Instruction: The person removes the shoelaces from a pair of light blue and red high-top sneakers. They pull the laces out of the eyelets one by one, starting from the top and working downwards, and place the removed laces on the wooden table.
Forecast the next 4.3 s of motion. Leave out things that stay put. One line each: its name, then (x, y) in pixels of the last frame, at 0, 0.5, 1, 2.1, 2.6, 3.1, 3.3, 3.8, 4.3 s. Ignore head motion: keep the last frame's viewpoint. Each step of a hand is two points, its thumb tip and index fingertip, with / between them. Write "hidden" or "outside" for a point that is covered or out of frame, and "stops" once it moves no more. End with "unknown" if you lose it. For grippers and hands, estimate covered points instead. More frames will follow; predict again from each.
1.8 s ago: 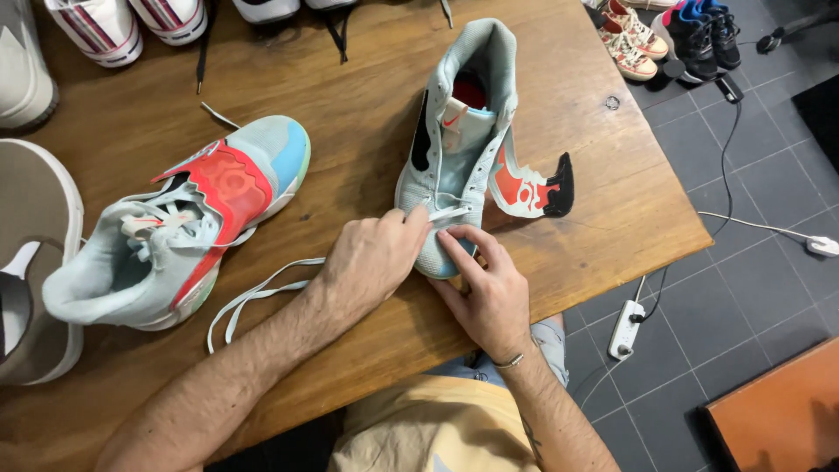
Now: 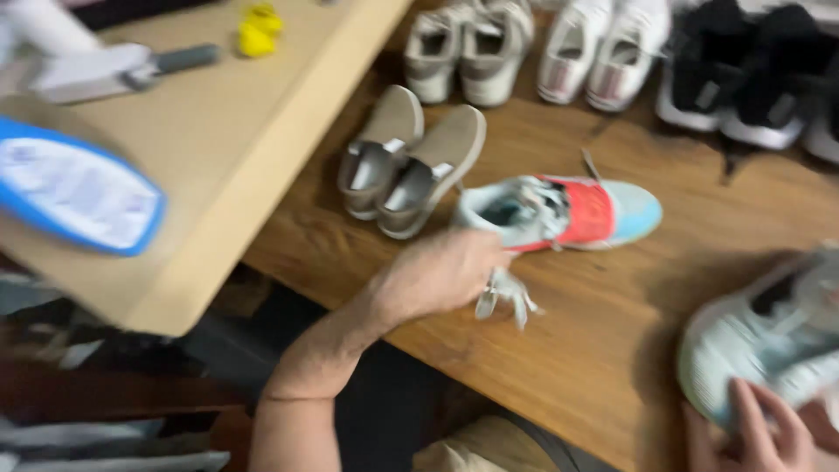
light blue and red high-top sneaker: (773, 338) hidden hidden (792, 295) (717, 201) (617, 154) (618, 162) stops
light blue and red high-top sneaker: (556, 215) (556, 215) (556, 215) (524, 232) (560, 317) (605, 329) (630, 325) (670, 324) (676, 332)
pale blue flat shoelace: (505, 294) (186, 11) (178, 92) hidden hidden hidden hidden hidden hidden
pale blue flat shoelace: (543, 210) (543, 210) (543, 210) (515, 234) (560, 311) (600, 323) (631, 323) (669, 328) (669, 331)
left hand: (483, 271)/(480, 268) outside (330, 63)/(299, 27) (477, 268)/(467, 246) (520, 302)/(522, 302) (531, 334)/(528, 342) (568, 332)/(565, 337) (597, 327)/(597, 337) (596, 338)/(588, 349)

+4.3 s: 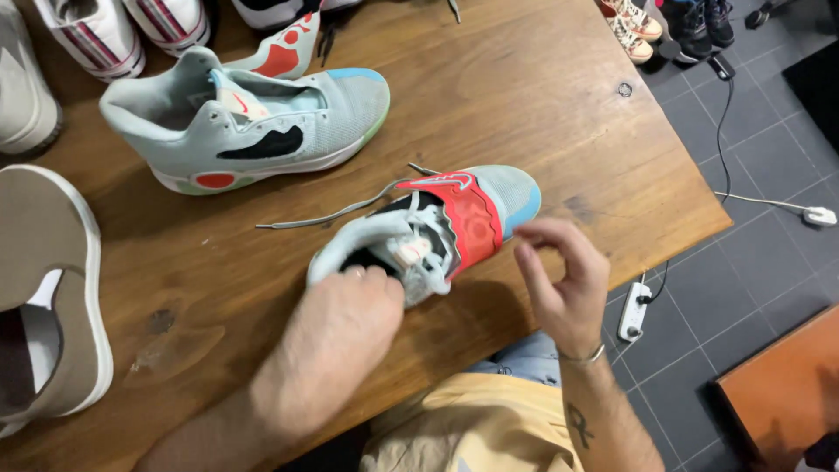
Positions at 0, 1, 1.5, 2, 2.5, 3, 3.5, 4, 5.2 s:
light blue and red high-top sneaker: (423, 236) (420, 229) (421, 221) (423, 226) (412, 216) (413, 224) (398, 238) (399, 242) (390, 243)
pale blue flat shoelace: (419, 239) (432, 224) (426, 214) (426, 218) (430, 246) (415, 221) (369, 238) (319, 244) (393, 277)
left hand: (378, 303)/(382, 314) (383, 306)/(384, 311) (412, 278)/(387, 267) (394, 246)/(393, 243) (361, 213)/(357, 209) (383, 227)/(374, 234) (228, 151)/(279, 238) (95, 145)/(121, 234) (385, 444)/(383, 440)
right hand: (521, 241)/(516, 233) (523, 317)/(528, 322) (445, 278)/(434, 242) (427, 294)/(422, 254) (454, 379)/(433, 327) (423, 289)/(402, 269) (436, 304)/(426, 285) (430, 309)/(431, 297) (424, 301)/(424, 292)

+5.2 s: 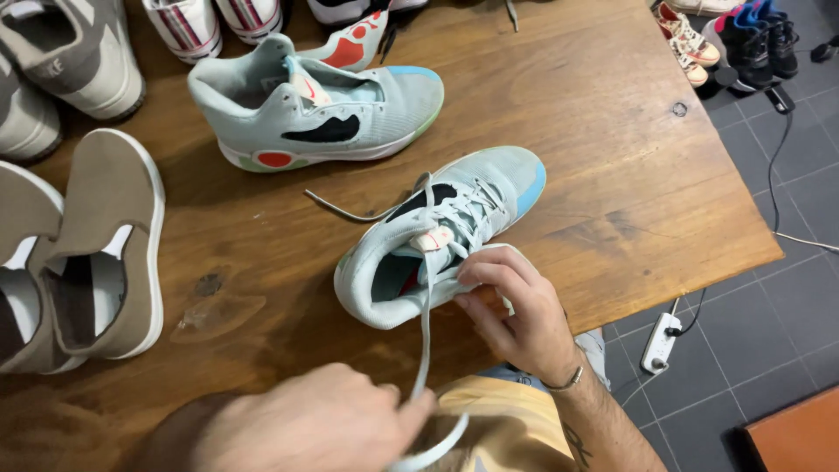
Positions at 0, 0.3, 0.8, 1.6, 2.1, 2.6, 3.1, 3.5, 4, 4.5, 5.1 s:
light blue and red high-top sneaker: (435, 233) (453, 240) (463, 244) (447, 231) (446, 230) (442, 231) (443, 228) (435, 230) (437, 234) (440, 231) (434, 227)
pale blue flat shoelace: (430, 269) (456, 247) (453, 242) (440, 253) (464, 277) (485, 280) (452, 250) (439, 243) (376, 253) (454, 237) (505, 251)
left hand: (413, 422)/(409, 421) (414, 279)/(401, 255) (427, 263)/(435, 240) (402, 219)/(407, 182) (397, 220)/(422, 199) (392, 220)/(409, 195) (432, 240)/(429, 234) (410, 243)/(378, 246) (85, 123)/(92, 128) (417, 256)/(444, 190) (389, 239)/(421, 217)
right hand: (464, 292)/(465, 282) (470, 306)/(473, 304) (447, 285)/(458, 277) (464, 333)/(468, 326) (554, 434)/(552, 407) (693, 445)/(652, 444) (638, 358)/(638, 374) (467, 276)/(467, 265) (492, 271)/(480, 277) (469, 292)/(489, 281) outside

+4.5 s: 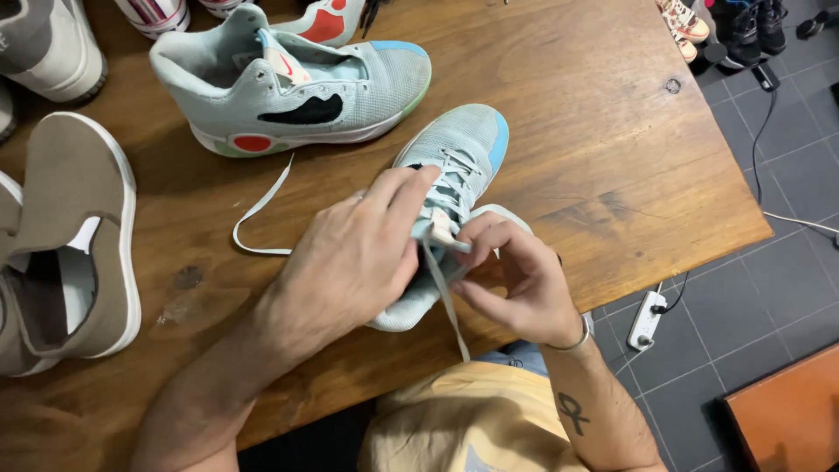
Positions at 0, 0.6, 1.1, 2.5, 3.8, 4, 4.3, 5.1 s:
light blue and red high-top sneaker: (427, 216) (421, 213) (420, 217) (469, 230) (460, 226) (454, 227) (453, 229) (469, 223)
pale blue flat shoelace: (443, 223) (496, 236) (443, 218) (458, 250) (484, 244) (512, 223) (549, 246) (550, 226)
left hand: (405, 244)/(431, 173) (375, 226)/(408, 202) (372, 243)/(372, 193) (416, 219)/(431, 209) (432, 240)/(424, 250) (428, 234)/(423, 247) (429, 233)/(424, 243) (423, 218)/(425, 224)
right hand: (459, 279)/(480, 267) (833, 362)/(837, 349) (689, 364)/(651, 335) (460, 246)/(458, 230) (486, 272)/(505, 278) (656, 217)/(629, 246) (814, 274)/(761, 269) (644, 193)/(663, 183)

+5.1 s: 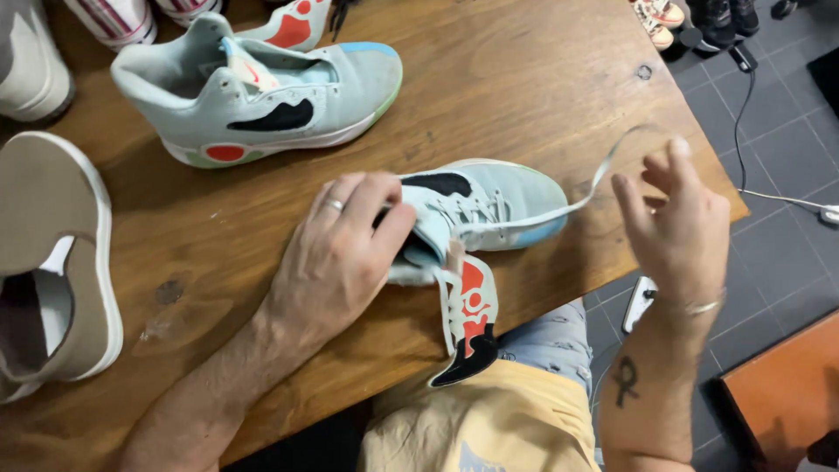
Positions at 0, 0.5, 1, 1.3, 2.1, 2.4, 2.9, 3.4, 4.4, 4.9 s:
light blue and red high-top sneaker: (443, 218) (439, 201) (437, 207) (439, 213) (443, 213) (444, 220) (446, 210) (441, 209) (413, 219) (411, 222)
pale blue flat shoelace: (531, 218) (480, 201) (460, 207) (454, 223) (462, 243) (464, 263) (461, 262) (445, 261) (422, 221) (418, 224)
left hand: (397, 215)/(400, 221) (425, 246)/(439, 200) (424, 242)/(432, 213) (417, 238)/(433, 207) (427, 233)/(432, 196) (428, 239)/(433, 203) (433, 229)/(436, 182) (429, 233)/(435, 181) (398, 245)/(408, 196) (361, 231)/(401, 202)
right hand: (618, 180)/(636, 168) (446, 242)/(443, 228) (444, 277)/(454, 271) (441, 337)/(462, 297) (456, 414)/(470, 341) outside/(523, 436) (446, 454)/(463, 449) outside (411, 238)/(422, 234) (442, 280)/(450, 266)

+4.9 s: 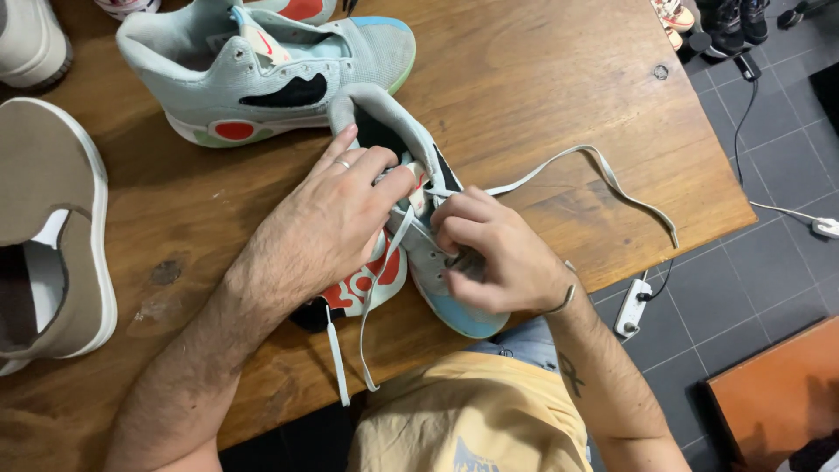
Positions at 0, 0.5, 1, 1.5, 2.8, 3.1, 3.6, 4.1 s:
light blue and red high-top sneaker: (419, 210) (410, 210) (404, 205) (413, 212) (408, 217) (410, 222) (407, 221) (405, 217)
pale blue flat shoelace: (426, 212) (420, 226) (496, 192) (426, 242) (471, 267) (490, 282) (511, 251) (457, 239)
left hand: (367, 218)/(410, 189) (357, 206)/(396, 196) (463, 209)/(465, 201) (478, 191)/(486, 155) (446, 176)/(444, 146) (447, 178)/(445, 146) (449, 173)/(446, 152) (433, 138)/(418, 149)
right hand: (449, 271)/(459, 257) (409, 311)/(421, 272) (408, 276)/(424, 279) (406, 286)/(428, 288) outside/(544, 418) (733, 471)/(673, 460) (769, 366)/(800, 366) (485, 226)/(487, 215)

